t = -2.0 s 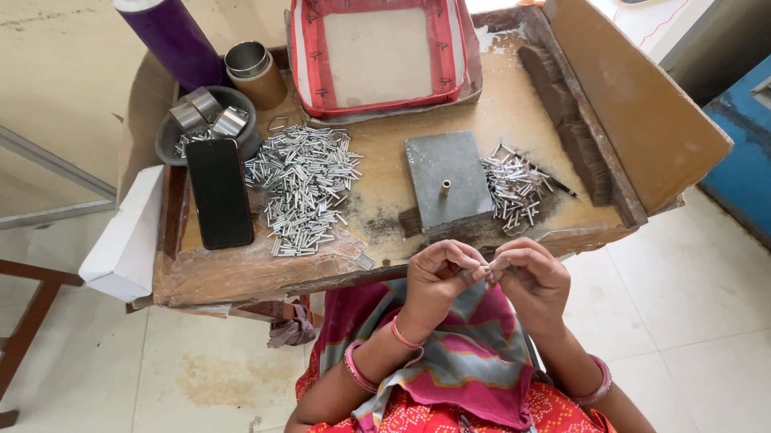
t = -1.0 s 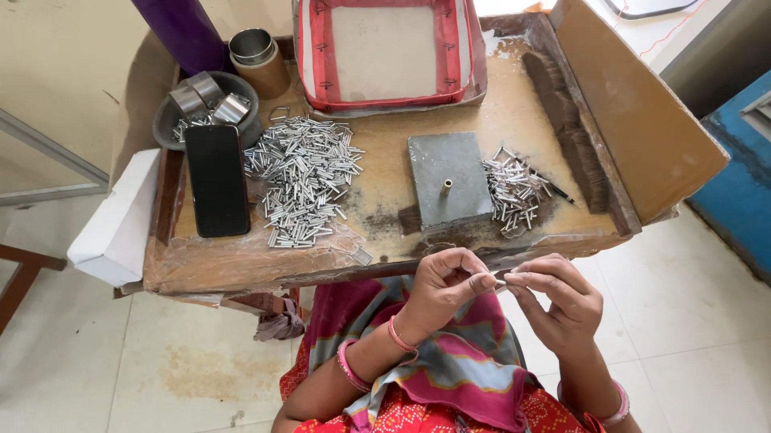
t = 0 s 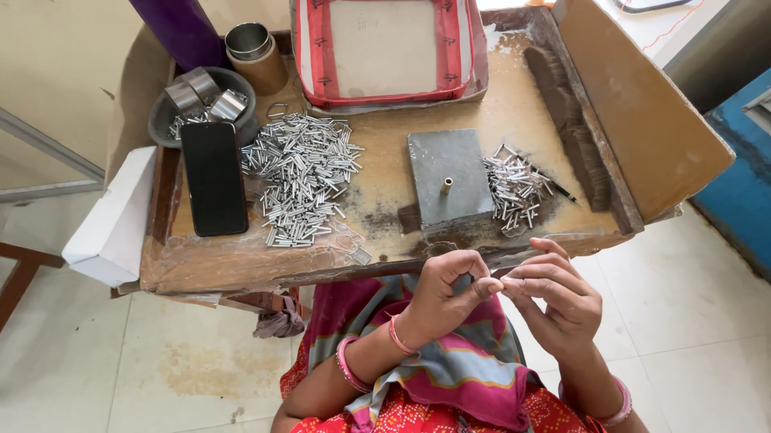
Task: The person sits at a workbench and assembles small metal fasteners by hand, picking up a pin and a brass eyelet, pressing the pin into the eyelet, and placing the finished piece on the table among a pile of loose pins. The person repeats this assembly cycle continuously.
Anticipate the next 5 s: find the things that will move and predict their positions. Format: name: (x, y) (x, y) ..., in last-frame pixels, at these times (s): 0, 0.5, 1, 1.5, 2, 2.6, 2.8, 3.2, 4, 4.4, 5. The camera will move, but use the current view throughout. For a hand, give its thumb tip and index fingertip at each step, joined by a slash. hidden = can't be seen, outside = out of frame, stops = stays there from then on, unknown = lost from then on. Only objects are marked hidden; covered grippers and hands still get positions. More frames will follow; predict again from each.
small silver metal pin: (500, 284) (486, 273) hidden hidden hidden hidden hidden hidden hidden hidden hidden
small thin brownish insert: hidden hidden hidden hidden hidden hidden hidden hidden (456, 264) (449, 268) (406, 247)
left hand: (500, 284)/(485, 287) (485, 272)/(475, 274) (433, 247)/(422, 221) (421, 210)/(417, 200) (391, 225)/(393, 216) (406, 226)/(404, 219) (411, 216)/(403, 206) (410, 199)/(409, 195) (445, 266)/(449, 262) (430, 267)/(432, 261) (395, 243)/(390, 244)
right hand: (502, 288)/(509, 281) (486, 277)/(493, 271) (515, 207)/(521, 196) (442, 230)/(439, 225) (411, 228)/(411, 222) (444, 224)/(446, 221) (441, 258)/(439, 250) (431, 271)/(428, 263) (456, 288)/(456, 256) (462, 266)/(464, 262) (408, 262)/(407, 237)

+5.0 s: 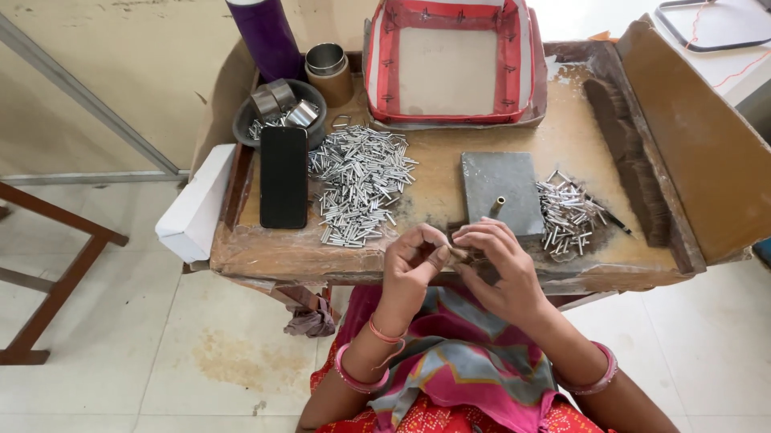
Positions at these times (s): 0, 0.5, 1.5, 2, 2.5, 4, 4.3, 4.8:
small thin brownish insert: (458, 251) (521, 250) (494, 211) (495, 210) (495, 207) (506, 268) (505, 276) (514, 274)
left hand: (446, 247)/(442, 248) (502, 228)/(502, 212) (492, 221)/(488, 211) (494, 219)/(488, 213) (493, 219)/(488, 211) (501, 267)/(497, 268) (499, 281)/(495, 278) (408, 225)/(417, 213)
right hand: (458, 266)/(461, 242) (528, 246)/(527, 242) (497, 218)/(493, 199) (505, 231)/(497, 198) (503, 228)/(499, 192) (509, 281)/(514, 263) (512, 282)/(513, 272) (517, 279)/(521, 272)

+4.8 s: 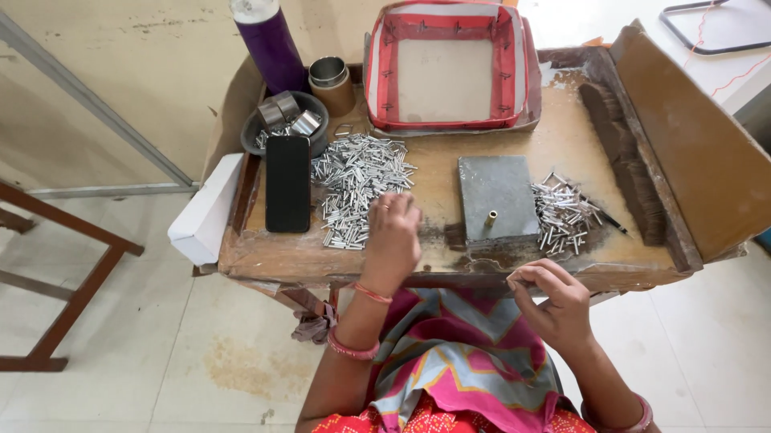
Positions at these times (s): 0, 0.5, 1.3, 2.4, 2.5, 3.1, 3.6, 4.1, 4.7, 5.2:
small silver metal pin: hidden (523, 262) (525, 276) (533, 284) (537, 287) (543, 291) (544, 295) (544, 297) (527, 280) hidden
small thin brownish insert: (512, 277) (525, 263) (534, 280) (539, 285) hidden hidden hidden hidden hidden hidden
left hand: (409, 231)/(418, 220) (516, 268)/(518, 260) (526, 296)/(532, 287) (530, 291)/(520, 285) (528, 292)/(519, 286) (531, 286)/(526, 293) (540, 297)/(529, 292) (546, 297)/(528, 300) (524, 282)/(515, 285) (458, 248)/(447, 211)
right hand: (515, 282)/(518, 274) (538, 262)/(529, 262) (542, 299)/(539, 285) (541, 292)/(545, 278) (538, 294)/(540, 274) (557, 295)/(560, 283) (550, 298)/(556, 293) (550, 301)/(555, 293) (532, 297)/(536, 277) (542, 219)/(542, 209)

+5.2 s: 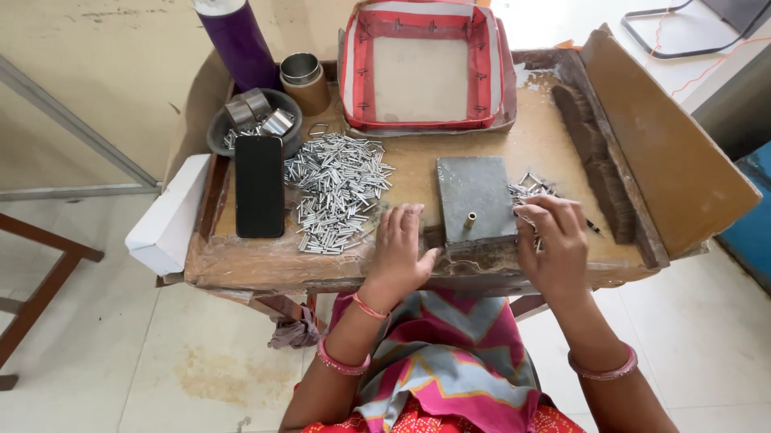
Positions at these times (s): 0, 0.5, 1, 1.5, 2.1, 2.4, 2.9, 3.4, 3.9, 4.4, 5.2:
small thin brownish insert: hidden hidden hidden hidden hidden hidden (474, 261) (483, 273) (505, 268) (517, 252) (479, 222)
left hand: (438, 247)/(426, 210) (438, 228)/(433, 217) (419, 213)/(438, 204) (423, 240)/(426, 222) (440, 227)/(429, 219) (438, 214)/(433, 208) (452, 258)/(467, 248) (475, 276)/(472, 272) (501, 269)/(498, 273) (498, 206)/(493, 197) (475, 234)/(466, 223)
right hand: (521, 217)/(520, 208) (480, 201)/(470, 191) (445, 234)/(440, 223) (438, 237)/(436, 228) (468, 267)/(468, 260) (460, 285)/(458, 268) (484, 270)/(482, 266) (489, 313)/(487, 309) (514, 274)/(513, 264) (520, 251)/(518, 246) (490, 217)/(483, 210)

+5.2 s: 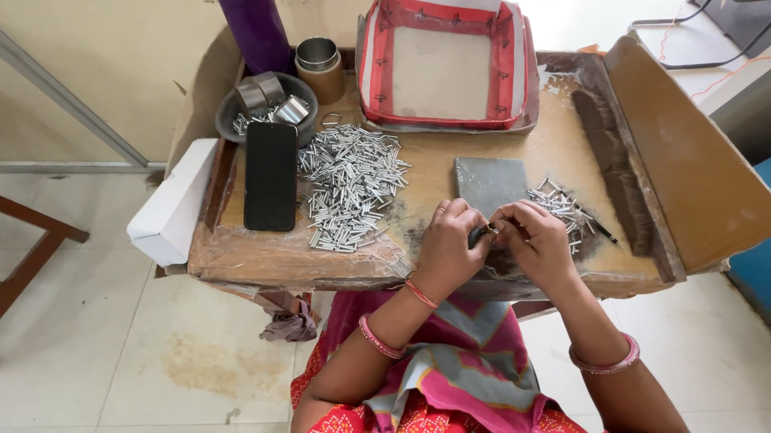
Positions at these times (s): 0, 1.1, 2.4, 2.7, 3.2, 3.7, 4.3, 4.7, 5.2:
right hand: (505, 223)/(499, 216) (494, 250)/(493, 214) (492, 253)/(501, 214) (493, 254)/(498, 220) (494, 253)/(498, 222) (493, 253)/(505, 218) (498, 249)/(511, 213) (497, 246)/(490, 218) (491, 235)/(492, 222)

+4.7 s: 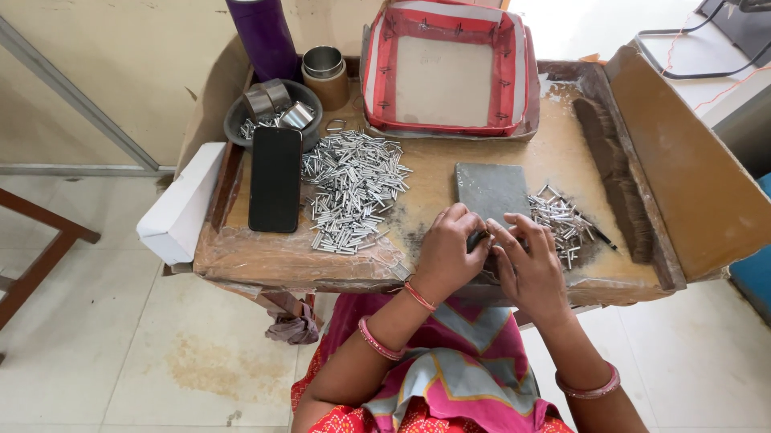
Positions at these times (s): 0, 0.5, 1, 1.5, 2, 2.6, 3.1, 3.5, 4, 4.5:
left hand: (489, 239)/(480, 232) (485, 241)/(481, 232) (492, 241)/(481, 213) (488, 240)/(481, 216) (486, 239)/(479, 222) stops
right hand: (500, 250)/(492, 221) (494, 239)/(495, 226) (508, 224)/(514, 213) (504, 225)/(509, 215) (499, 227)/(505, 220) stops

